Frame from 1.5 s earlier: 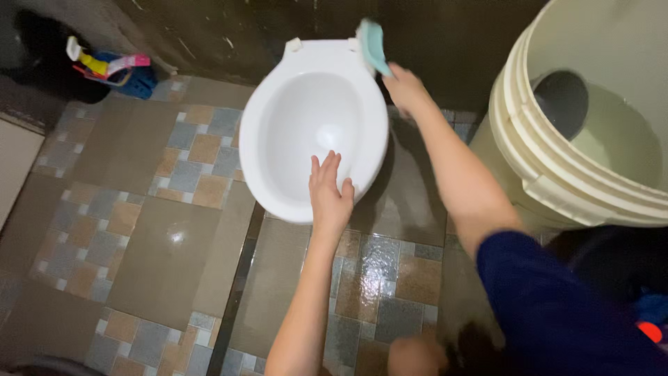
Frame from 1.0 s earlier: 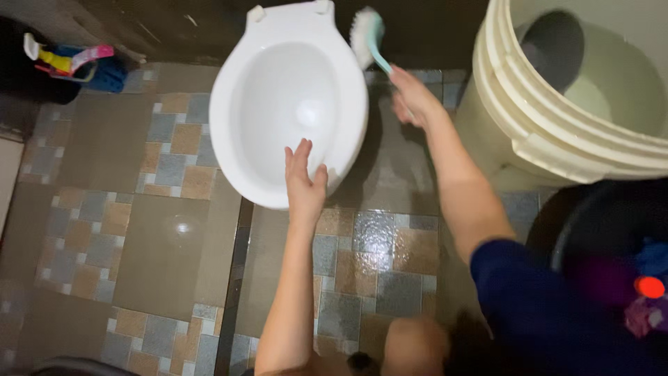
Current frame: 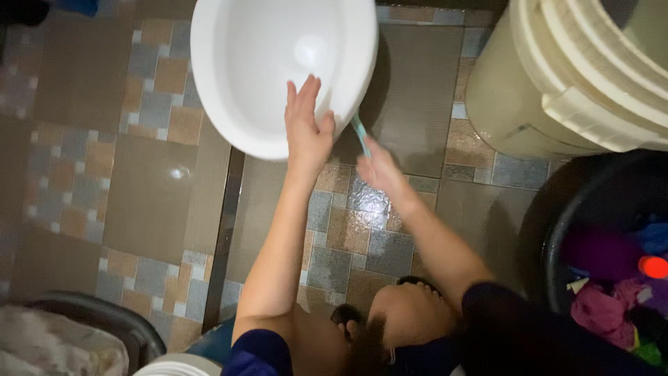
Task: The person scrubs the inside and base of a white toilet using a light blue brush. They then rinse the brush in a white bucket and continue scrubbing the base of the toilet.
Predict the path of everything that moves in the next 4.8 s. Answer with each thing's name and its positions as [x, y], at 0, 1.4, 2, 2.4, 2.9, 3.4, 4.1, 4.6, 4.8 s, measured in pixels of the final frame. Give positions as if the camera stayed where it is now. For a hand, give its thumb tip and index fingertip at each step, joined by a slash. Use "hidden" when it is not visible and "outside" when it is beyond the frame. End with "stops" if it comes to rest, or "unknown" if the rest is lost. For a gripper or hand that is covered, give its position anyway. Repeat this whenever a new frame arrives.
light blue scrub brush: [359, 128] [359, 140] [360, 142] [352, 153] [364, 143] hidden hidden hidden hidden
left hand: [328, 115]/[316, 81] [312, 124]/[298, 97] [297, 136]/[279, 109] [240, 169]/[210, 173] [312, 172]/[315, 169] [343, 172]/[342, 167] [354, 168]/[349, 156] [355, 164]/[349, 152] [347, 175]/[342, 161]
right hand: [367, 140]/[361, 149] [361, 153]/[362, 148] [363, 160]/[365, 149] [355, 174]/[359, 161] [361, 159]/[366, 147] [370, 128]/[375, 116] [367, 119]/[372, 115] [357, 89]/[361, 84] [364, 116]/[367, 110]

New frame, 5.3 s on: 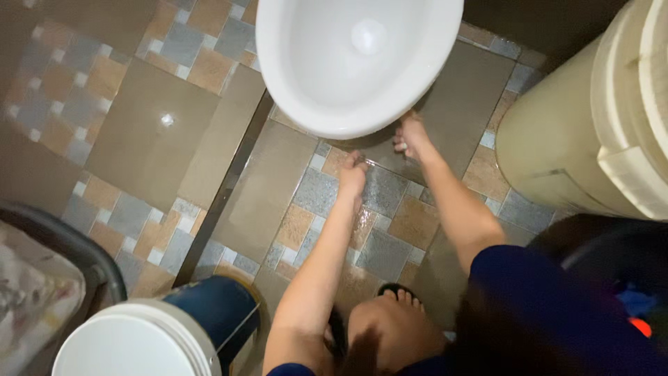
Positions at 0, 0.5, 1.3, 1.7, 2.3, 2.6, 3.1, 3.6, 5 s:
light blue scrub brush: hidden hidden [381, 138] [373, 145] [366, 150] [371, 145] [366, 150] [360, 158] [329, 159]
left hand: [365, 165]/[359, 152] [359, 170]/[354, 154] [354, 181]/[340, 168] [345, 178]/[332, 165] [328, 185]/[315, 171] [319, 186]/[307, 170] [307, 190]/[293, 174] [301, 194]/[286, 177] [285, 196]/[273, 181]
right hand: [403, 115]/[405, 109] [390, 115]/[395, 111] [373, 150]/[370, 157] [365, 158]/[364, 165] [363, 162]/[362, 154] [364, 164]/[362, 163] [360, 161]/[356, 162] [357, 183]/[360, 172] [362, 181]/[338, 162]

